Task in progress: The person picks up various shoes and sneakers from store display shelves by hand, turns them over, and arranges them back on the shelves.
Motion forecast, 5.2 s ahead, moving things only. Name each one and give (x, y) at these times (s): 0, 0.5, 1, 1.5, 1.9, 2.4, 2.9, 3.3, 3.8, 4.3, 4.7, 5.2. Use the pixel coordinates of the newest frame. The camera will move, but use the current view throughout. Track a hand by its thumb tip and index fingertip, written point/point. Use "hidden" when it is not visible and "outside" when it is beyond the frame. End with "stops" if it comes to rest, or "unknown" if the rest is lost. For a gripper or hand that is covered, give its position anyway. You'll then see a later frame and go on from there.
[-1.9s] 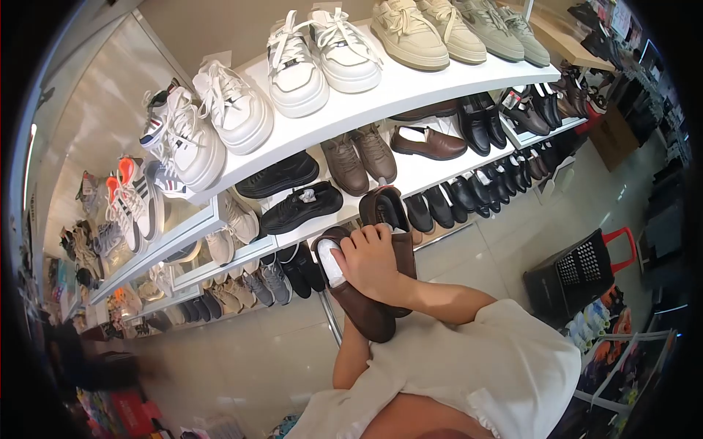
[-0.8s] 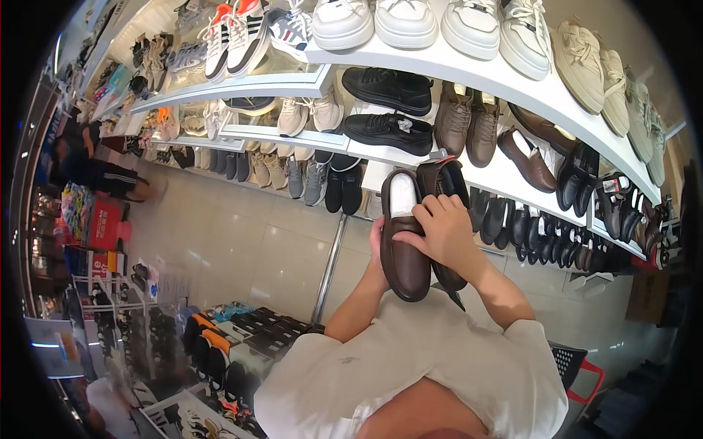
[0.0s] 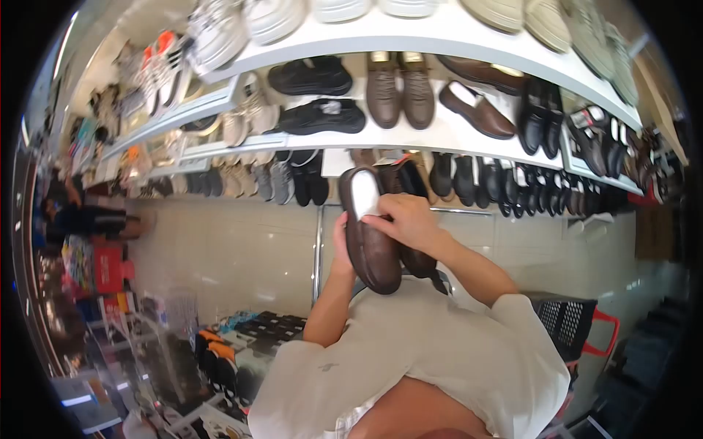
pair of dark brown loafers: (384, 227) (406, 237) (358, 260) (319, 252) (329, 212) (352, 227) (318, 240) (304, 250) (300, 249) (300, 242) (298, 242) (291, 228)
left hand: (342, 214)/(369, 209) (361, 226)/(388, 219) (302, 254)/(326, 252) (241, 255)/(237, 250) (222, 175)/(211, 166) (235, 106)/(235, 101) (237, 99)/(229, 88) (228, 100)/(234, 82) (241, 101)/(239, 85) (239, 113)/(238, 105) (240, 106)/(240, 98) (242, 97)/(239, 92)
right hand: (362, 224)/(382, 215) (396, 234)/(413, 233) (337, 239)/(354, 246) (290, 226)/(306, 233) (301, 190)/(315, 196) (334, 193)/(344, 206) (301, 202)/(306, 220) (289, 213)/(293, 231) (285, 215)/(289, 231) (282, 208)/(289, 223) (282, 208)/(288, 223) (272, 196)/(280, 209)

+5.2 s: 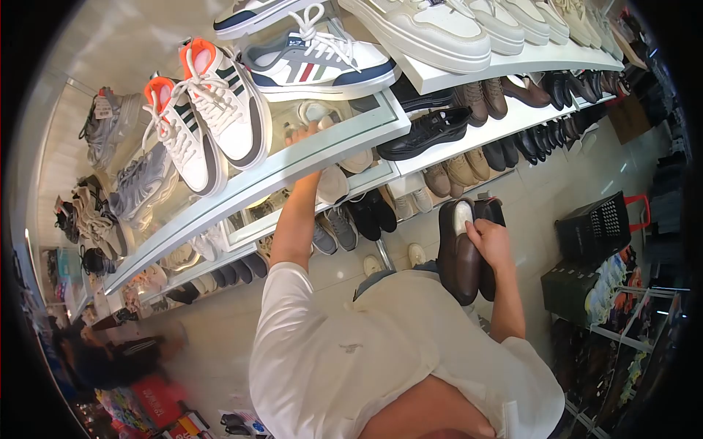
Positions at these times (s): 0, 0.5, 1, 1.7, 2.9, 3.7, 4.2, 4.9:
pair of dark brown loafers: (469, 250) (470, 233) (371, 204) (318, 145) (326, 141) stops
light grey sneaker with navy heel: (325, 167) (321, 229) (309, 311) (288, 327) (379, 241) (546, 291) (556, 264) (572, 195)
light grey sneaker with navy heel and price tag: (342, 138) (350, 196) (313, 266) (288, 285) (417, 254) (518, 280) (547, 279) (581, 237)
left hand: (328, 131)/(315, 128) (332, 188)/(313, 184) (305, 280)/(289, 281) (281, 298)/(264, 302) (430, 281)/(418, 257) (564, 249)/(563, 251) (578, 224)/(573, 226) (566, 172)/(577, 192)
right hand: (468, 224)/(479, 233) (468, 209)/(481, 217) (354, 187)/(368, 189) (285, 125)/(296, 124) (438, 244)/(417, 239) (551, 281)/(543, 270) (578, 296)/(575, 279) (608, 235)/(602, 218)

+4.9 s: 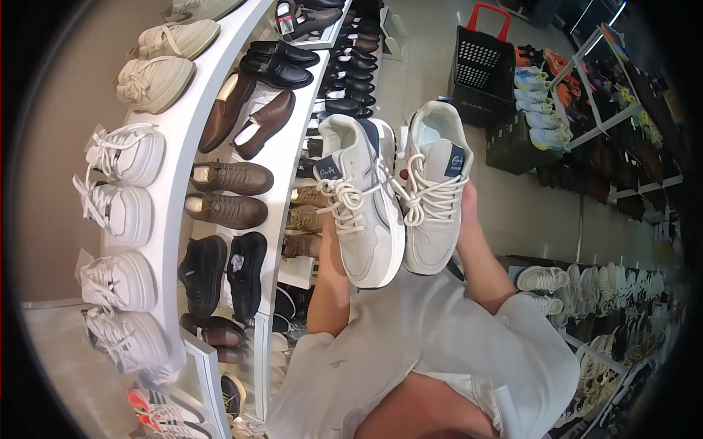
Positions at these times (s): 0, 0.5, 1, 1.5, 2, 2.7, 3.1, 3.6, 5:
light grey sneaker with navy heel: (360, 201) (348, 159) (396, 99) (411, 86) (398, 35) (361, 21) (377, 10) (381, 2) (364, 18)
light grey sneaker with navy heel and price tag: (435, 187) (465, 142) (483, 88) (471, 70) (434, 26) (389, 1) outside outside outside
left hand: (323, 203)/(356, 199) (324, 144)/(340, 135) (395, 86)/(392, 89) (414, 66)/(438, 76) (388, 13)/(412, 18) (340, 1)/(356, 0) outside outside (351, 3)/(324, 2)
right hand: (452, 166)/(422, 164) (495, 137)/(478, 126) (509, 93)/(499, 85) (496, 57)/(480, 48) (455, 10)/outside outside outside outside outside

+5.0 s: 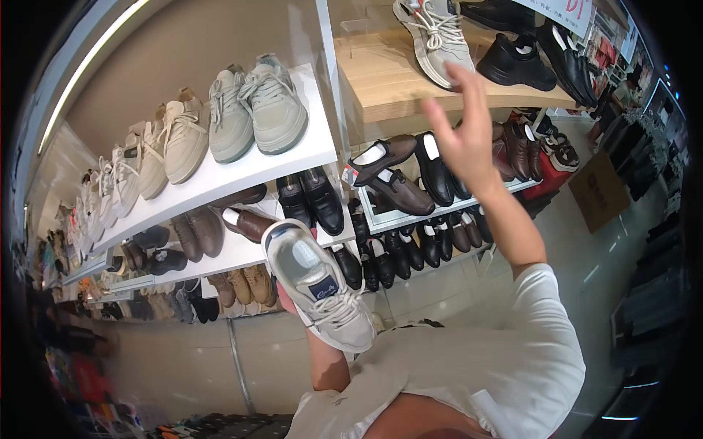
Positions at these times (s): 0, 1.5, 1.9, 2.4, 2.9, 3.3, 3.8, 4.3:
light grey sneaker with navy heel: (319, 288) (390, 64) (380, 57) stops
left hand: (275, 281)/(287, 240) (341, 312)/(337, 314) (346, 378)/(348, 381) (356, 386)/(357, 390) (304, 351)/(307, 351) (271, 335)/(276, 334) (273, 341)/(277, 340) (277, 335)/(282, 334)
right hand: (420, 107)/(451, 64) (374, 91)/(423, 56) (412, 278)/(415, 261) (415, 296)/(415, 287) (311, 232)/(307, 216) (297, 200)/(296, 186) (291, 198)/(299, 192) (289, 193)/(304, 192)

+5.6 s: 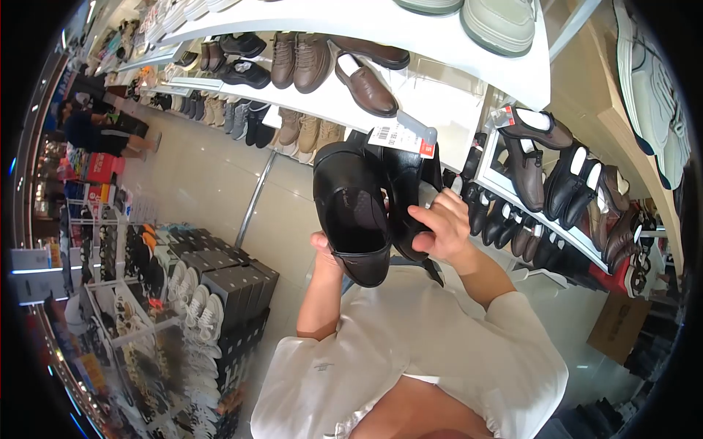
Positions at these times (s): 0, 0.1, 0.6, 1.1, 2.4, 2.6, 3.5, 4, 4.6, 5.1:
black leather loafer: (351, 214) (336, 224) (270, 226) (246, 210) (404, 118) (415, 110) (424, 100) stops
black leather loafer with price tag: (411, 198) (400, 196) (353, 202) (265, 206) (437, 143) (444, 134) (446, 131) (458, 113) stops
left hand: (320, 240)/(363, 184) (298, 236)/(349, 194) (237, 226)/(268, 193) (228, 218)/(256, 203) (352, 144)/(363, 151) (353, 142)/(364, 148) (373, 148)/(377, 155) (307, 224)/(305, 228) (408, 187)/(422, 182) unknown
right hand: (406, 244)/(413, 209) (436, 199)/(420, 190) (388, 152)/(372, 167) (249, 223)/(243, 192) (422, 100)/(432, 114) (441, 84)/(450, 82) (438, 126)/(474, 122) (450, 185)/(470, 188) (616, 239)/(626, 242) unknown

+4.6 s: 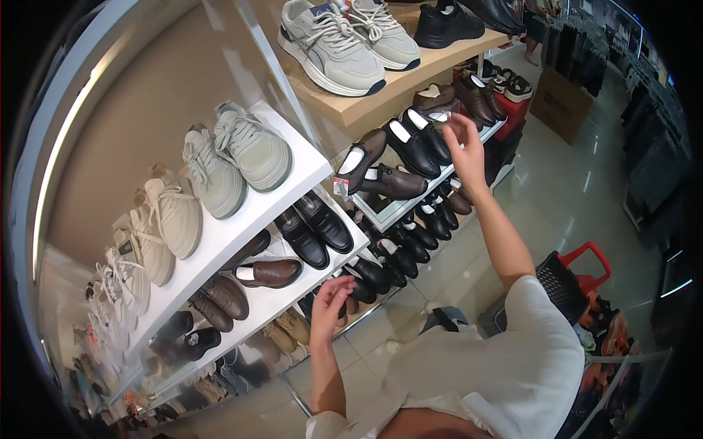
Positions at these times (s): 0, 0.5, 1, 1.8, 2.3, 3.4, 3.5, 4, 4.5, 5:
light grey sneaker with navy heel: (332, 49) (334, 46) (326, 50) (334, 327) (338, 365) outside outside outside outside outside
light grey sneaker with navy heel and price tag: (382, 33) (376, 28) (378, 29) (382, 71) (355, 299) (318, 419) (319, 426) (276, 434) (224, 432) outside
left hand: (344, 289)/(347, 278) (340, 47)/(301, 64) (339, 43)/(315, 57) (345, 349)/(331, 294) (384, 373)/(357, 366) outside outside outside outside outside
right hand: (444, 129)/(452, 116) (384, 23)/(394, 33) (378, 30)/(384, 36) (425, 72)/(389, 58) (405, 303)/(361, 284) (312, 398)/(325, 424) (309, 405)/(333, 429) (287, 431)/(279, 426) (231, 428)/(228, 426) outside

